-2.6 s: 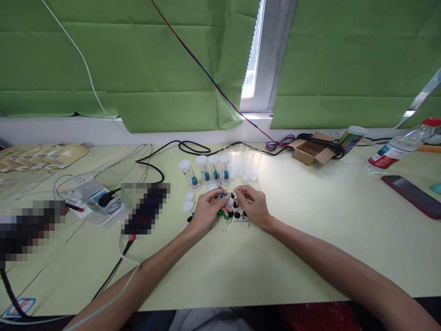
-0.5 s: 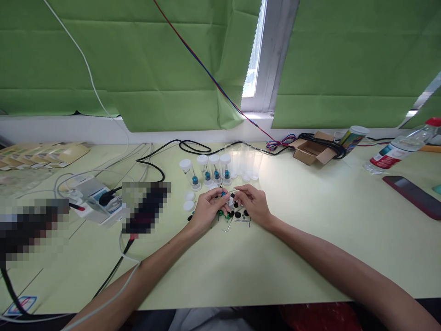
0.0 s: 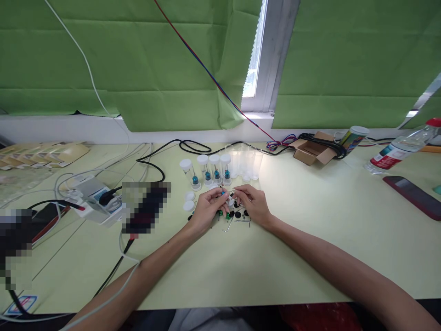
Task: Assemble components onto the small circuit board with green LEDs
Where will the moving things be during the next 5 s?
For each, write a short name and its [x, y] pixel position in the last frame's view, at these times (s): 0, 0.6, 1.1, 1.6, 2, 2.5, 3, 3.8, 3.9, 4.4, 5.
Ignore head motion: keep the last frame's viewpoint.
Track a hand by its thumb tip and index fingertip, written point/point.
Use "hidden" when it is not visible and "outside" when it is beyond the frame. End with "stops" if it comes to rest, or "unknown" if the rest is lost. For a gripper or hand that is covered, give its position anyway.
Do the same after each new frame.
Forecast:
right hand: [237, 192]/[234, 192] [237, 191]/[236, 196] [238, 189]/[239, 200] [240, 189]/[238, 194] [240, 188]/[244, 199] [238, 190]/[237, 188] [238, 190]/[235, 186] [238, 189]/[238, 194] [239, 189]/[238, 194] [238, 190]/[238, 194] [238, 192]/[231, 188]

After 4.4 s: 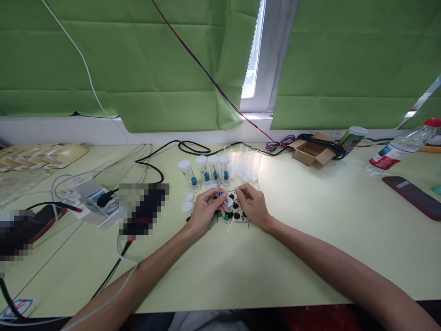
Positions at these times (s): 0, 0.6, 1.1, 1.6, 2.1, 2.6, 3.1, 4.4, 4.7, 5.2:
right hand: [237, 191]/[237, 196] [237, 193]/[230, 189] [236, 193]/[232, 189] [237, 191]/[235, 196] [238, 190]/[243, 202] [237, 192]/[234, 187] [237, 191]/[233, 187] [236, 191]/[238, 199] [237, 194]/[231, 188] [235, 193]/[229, 191]

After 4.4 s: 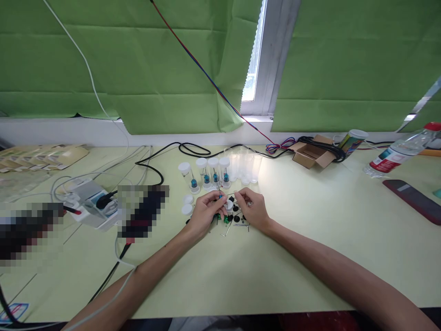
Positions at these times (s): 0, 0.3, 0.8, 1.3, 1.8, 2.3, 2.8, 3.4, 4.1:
right hand: [236, 194]/[238, 202] [237, 196]/[231, 191] [235, 196]/[229, 194] [237, 194]/[235, 200] [238, 194]/[236, 200] [239, 193]/[237, 199] [240, 192]/[239, 201] [239, 193]/[240, 201] [238, 194]/[233, 192]

